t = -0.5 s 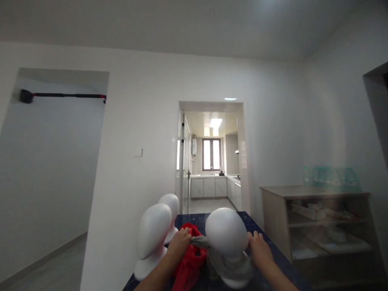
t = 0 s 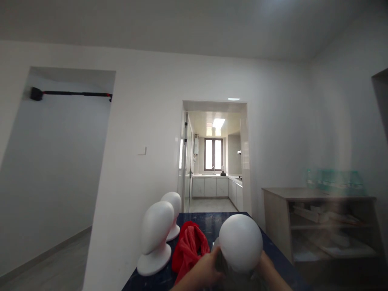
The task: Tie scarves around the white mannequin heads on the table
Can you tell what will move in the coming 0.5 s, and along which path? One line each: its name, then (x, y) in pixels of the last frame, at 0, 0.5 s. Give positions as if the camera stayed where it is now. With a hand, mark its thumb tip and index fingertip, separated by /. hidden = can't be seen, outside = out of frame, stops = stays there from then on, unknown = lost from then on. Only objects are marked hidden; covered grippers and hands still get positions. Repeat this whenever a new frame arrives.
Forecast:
gray scarf: (226, 266) (235, 277)

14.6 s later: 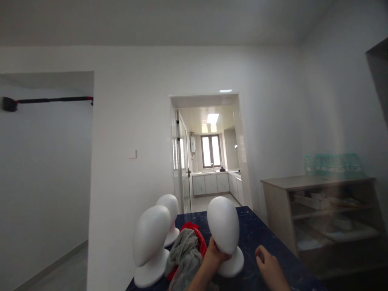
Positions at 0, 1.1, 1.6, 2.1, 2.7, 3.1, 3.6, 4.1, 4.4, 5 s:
gray scarf: (186, 260) (191, 262) (191, 275) (190, 274) (188, 272) (190, 290) outside outside (196, 290) (192, 290)
left hand: (231, 259)/(221, 236) (177, 256)/(178, 257) (183, 250)/(187, 246) unknown
right hand: (259, 256)/(256, 258) (257, 257)/(254, 258) (258, 257)/(256, 259) (257, 258)/(256, 259) (209, 277)/(204, 243) (196, 272)/(189, 269) (202, 276)/(199, 276) (199, 287)/(200, 286) (211, 256)/(212, 262) (209, 271)/(203, 272)

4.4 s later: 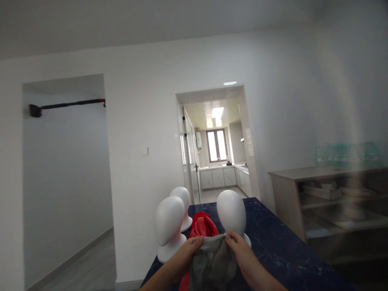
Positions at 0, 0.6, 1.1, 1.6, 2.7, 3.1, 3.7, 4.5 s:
gray scarf: (213, 263) (210, 262) (213, 260) (221, 234) (246, 228) (245, 243) (253, 224) (251, 237)
left hand: (206, 240)/(215, 246) (201, 271)/(206, 252) (214, 235)/(210, 243) (204, 168)/(209, 165) (191, 166)/(199, 163) (193, 156)/(193, 154) (181, 177)/(184, 176) (175, 208)/(177, 210)
right hand: (223, 237)/(224, 242) (223, 247)/(217, 248) (223, 264)/(217, 246) (223, 223)/(227, 228) (264, 249)/(261, 253) (275, 240)/(279, 250) (294, 193)/(294, 196) (307, 180)/(319, 198)

